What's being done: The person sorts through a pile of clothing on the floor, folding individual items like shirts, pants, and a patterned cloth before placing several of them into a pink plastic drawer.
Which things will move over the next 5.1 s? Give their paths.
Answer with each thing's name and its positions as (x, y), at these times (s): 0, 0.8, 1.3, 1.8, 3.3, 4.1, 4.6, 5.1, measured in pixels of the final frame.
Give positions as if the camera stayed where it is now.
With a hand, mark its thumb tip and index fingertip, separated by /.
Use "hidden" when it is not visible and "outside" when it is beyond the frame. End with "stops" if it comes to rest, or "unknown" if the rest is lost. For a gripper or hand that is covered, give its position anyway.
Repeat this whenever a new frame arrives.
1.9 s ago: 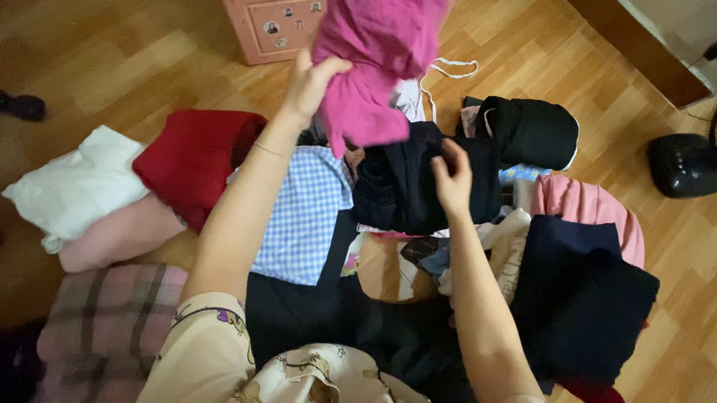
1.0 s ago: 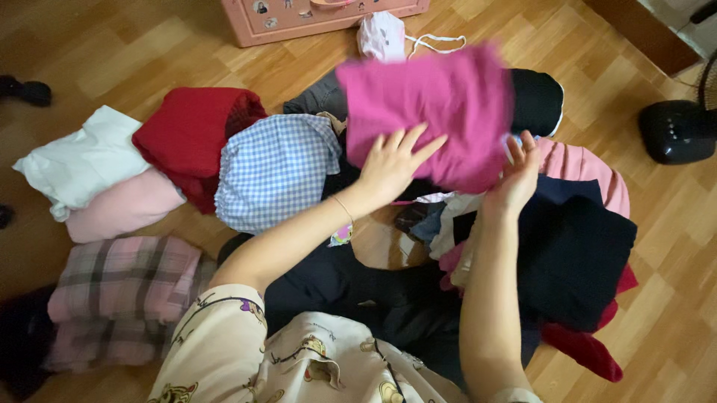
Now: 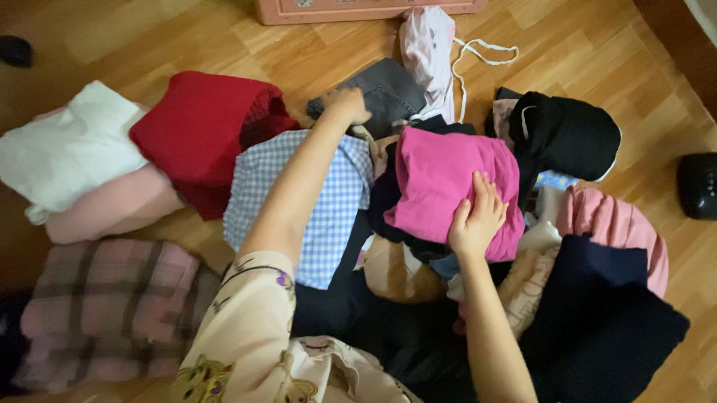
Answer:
folded magenta shirt: (454, 188) (454, 188) (454, 188) (454, 188) (448, 207) (450, 222) (418, 269) (418, 312)
folded gray denim shorts: (375, 95) (387, 48) (459, 133) (306, 236) (302, 185) stops
folded black pants: (389, 207) (389, 207) (389, 207) (389, 207) (389, 207) (409, 175) (442, 213) (408, 263)
left hand: (366, 114)/(353, 96) (366, 54)/(358, 42) (343, 111)/(373, 90) (296, 190)/(279, 156) (427, 199)/(431, 167) (216, 184)/(212, 176) (349, 255)/(343, 226) (391, 325)/(395, 288)
right hand: (463, 200)/(477, 173) (460, 195)/(472, 169) (512, 185)/(489, 144) (340, 222)/(355, 209) (450, 179)/(460, 164) (418, 189)/(428, 172) (456, 249)/(465, 236) (454, 285)/(463, 271)

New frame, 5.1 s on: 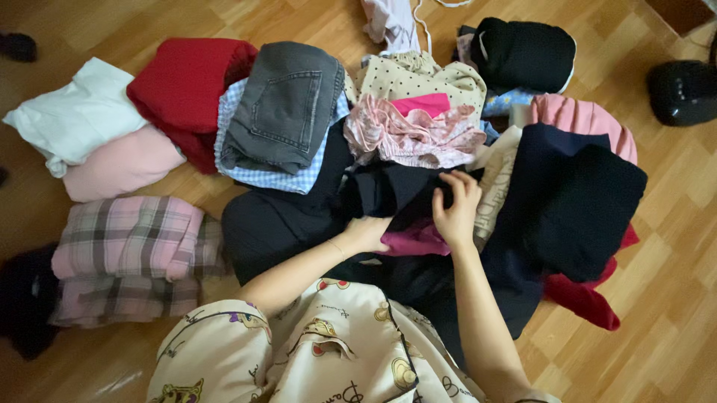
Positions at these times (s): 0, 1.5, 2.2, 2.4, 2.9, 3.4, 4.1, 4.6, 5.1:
folded magenta shirt: (414, 240) (402, 223) (461, 171) (471, 105) (436, 108) (434, 107) (439, 121) (434, 122) (458, 119)
folded gray denim shorts: (286, 106) (286, 106) (286, 106) (286, 106) (286, 106) (286, 106) (284, 96) (274, 106) (412, 96)
folded black pants: (398, 193) (439, 159) (492, 95) (467, 193) (413, 173) (394, 172) stops
left hand: (389, 251)/(390, 220) (367, 217)/(385, 194) (406, 165)/(389, 133) (432, 66)/(404, 12) (396, 160)/(428, 118) (400, 146)/(411, 104) (368, 98)/(368, 57) (298, 109)/(268, 69) (427, 172)/(431, 113)
right hand: (437, 190)/(444, 175) (492, 226)/(462, 201) (499, 193)/(507, 174) (512, 142)/(514, 130) (446, 154)/(469, 152) (419, 118)/(435, 92) (422, 69)/(426, 71) (449, 94)/(453, 81) (429, 185)/(439, 137)

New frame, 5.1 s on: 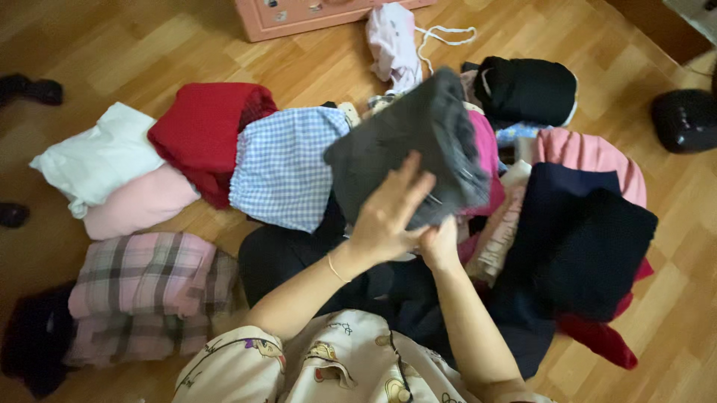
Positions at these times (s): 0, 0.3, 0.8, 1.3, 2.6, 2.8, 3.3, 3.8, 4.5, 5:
folded gray denim shorts: (409, 151) (441, 180) (395, 193) (294, 161) (289, 159) stops
folded black knit garment: (597, 252) (597, 252) (597, 252) (597, 252) (563, 247) (573, 251) (387, 159) (305, 151) (322, 155) (322, 155)
folded navy sweater: (555, 201) (555, 201) (555, 201) (555, 201) (555, 201) (555, 201) (555, 201) (555, 201) (553, 252) (513, 216)
left hand: (426, 219)/(427, 167) (421, 215)/(420, 170) (358, 203)/(365, 183) (271, 172)/(256, 155) (531, 246)/(501, 199) (526, 251)/(506, 206) (348, 165)/(363, 165) (279, 152)/(259, 122) (526, 254)/(507, 224) (477, 218)/(486, 207)
right hand: (429, 230)/(437, 181) (481, 203)/(462, 183) (455, 202)/(430, 188) (359, 199)/(354, 186) (587, 260)/(591, 249) (596, 269)/(602, 245) (440, 199)/(432, 170) (466, 217)/(464, 202) (579, 267)/(574, 262) (550, 243)/(528, 226)

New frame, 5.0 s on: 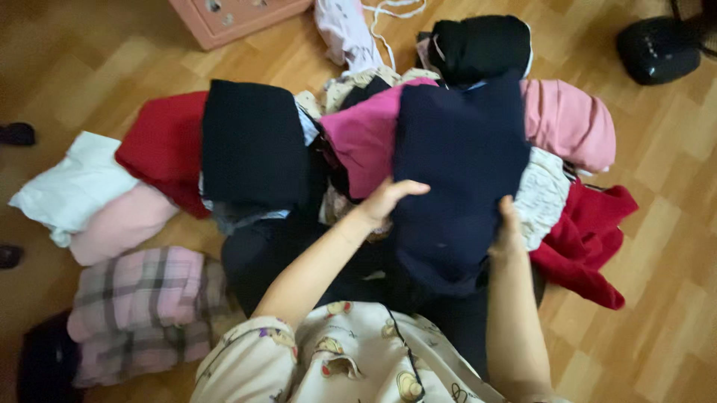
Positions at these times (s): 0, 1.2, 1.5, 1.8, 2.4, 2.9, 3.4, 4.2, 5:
folded navy sweater: (459, 179) (241, 145) stops
cream patterned cloth: (542, 196) (495, 200) (489, 204) (475, 205) (411, 125) (389, 130) (380, 138) stops
folded beige garment: hidden hidden hidden hidden (488, 203) (488, 203) (481, 207) (604, 217) (587, 222)
left hand: (423, 187)/(433, 175) (430, 196)/(426, 177) (463, 211)/(466, 204) (440, 216)/(460, 214) (325, 133)/(312, 102) (378, 171)/(379, 143) (469, 213)/(442, 186) (470, 209)/(471, 197) (459, 224)/(460, 206)
right hand: (506, 201)/(488, 189) (540, 206)/(558, 207) (520, 212)/(520, 212) (512, 208)/(516, 194) (447, 143)/(427, 130) (430, 165)/(441, 158) (492, 218)/(503, 206) (591, 238)/(581, 222) (477, 229)/(485, 218)

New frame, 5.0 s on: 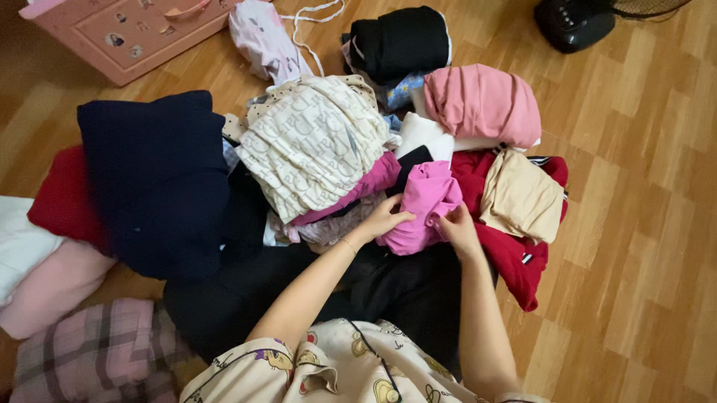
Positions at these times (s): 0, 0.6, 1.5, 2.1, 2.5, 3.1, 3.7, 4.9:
cream patterned cloth: (316, 146) (316, 146) (316, 146) (316, 146) (316, 146) (316, 146) (316, 146) (348, 243)
crumpled bright pink garment: (423, 207) (515, 93) (487, 104) stops
black and white garment: (420, 146) (420, 146) (415, 178) (435, 199) (409, 169) (404, 198) (553, 198) (531, 202)
left hand: (414, 216)/(413, 197) (401, 204)/(406, 191) (398, 212)/(393, 193) (396, 174)/(422, 179) (399, 164)/(410, 159) (369, 179)/(402, 177) (431, 218)/(439, 202) (357, 222)/(340, 180)
right hand: (435, 217)/(442, 204) (519, 106)/(511, 107) (420, 182)/(423, 176) (462, 184)/(454, 181) (436, 197)/(449, 168) (444, 186)/(449, 161) (549, 202)/(528, 194) (394, 233)/(397, 219)

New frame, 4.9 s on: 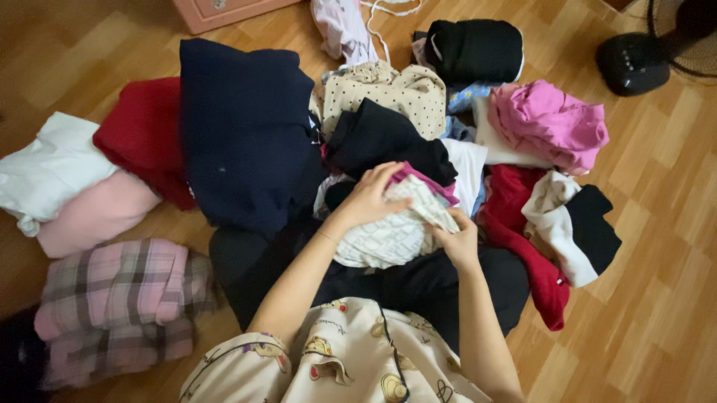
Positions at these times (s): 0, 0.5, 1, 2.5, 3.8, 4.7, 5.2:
folded magenta shirt: (420, 179) (398, 178) (428, 95) (331, 124) (331, 124) (331, 124) hidden
cream patterned cloth: (392, 226) (408, 218) (414, 163) (398, 110) (398, 110) (398, 110) hidden
pale pink striped shorts: (374, 203) (374, 203) (374, 203) (374, 203) (411, 195) (408, 228) (460, 191)
left hand: (409, 207)/(401, 164) (399, 212)/(388, 170) (413, 135)/(416, 96) (381, 182)/(382, 151) (397, 221)/(387, 182) (405, 222)/(409, 184) (400, 168)/(414, 143)
right hand: (434, 228)/(438, 216) (442, 212)/(438, 205) (465, 171)/(442, 157) (434, 171)/(451, 157) (452, 198)/(451, 170) (449, 198)/(450, 181) (600, 110)/(604, 92)

